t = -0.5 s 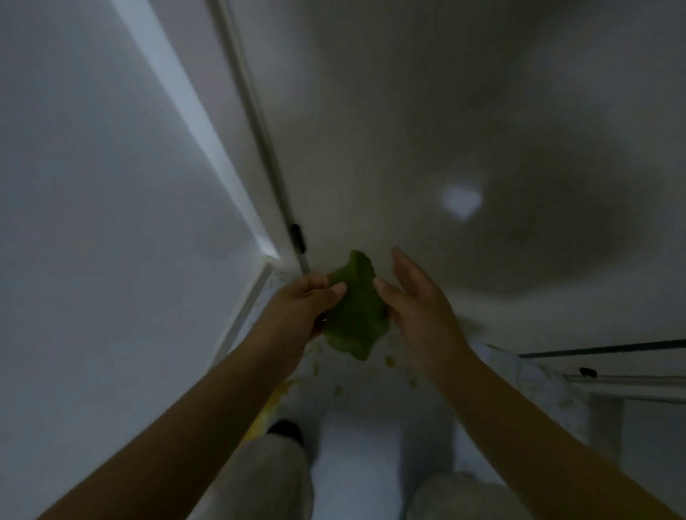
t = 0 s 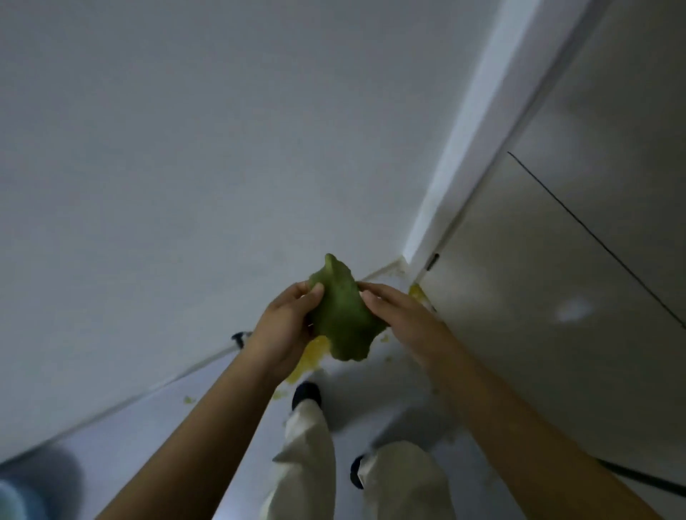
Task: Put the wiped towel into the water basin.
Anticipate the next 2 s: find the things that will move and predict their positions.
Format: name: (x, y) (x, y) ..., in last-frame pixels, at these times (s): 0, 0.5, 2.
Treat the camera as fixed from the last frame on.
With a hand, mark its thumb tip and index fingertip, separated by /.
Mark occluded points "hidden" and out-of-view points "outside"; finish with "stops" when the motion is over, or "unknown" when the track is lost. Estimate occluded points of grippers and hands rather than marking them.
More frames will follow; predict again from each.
green towel: (343, 310) outside outside
left hand: (320, 285)/(331, 290) outside outside
right hand: (364, 289)/(352, 283) outside outside

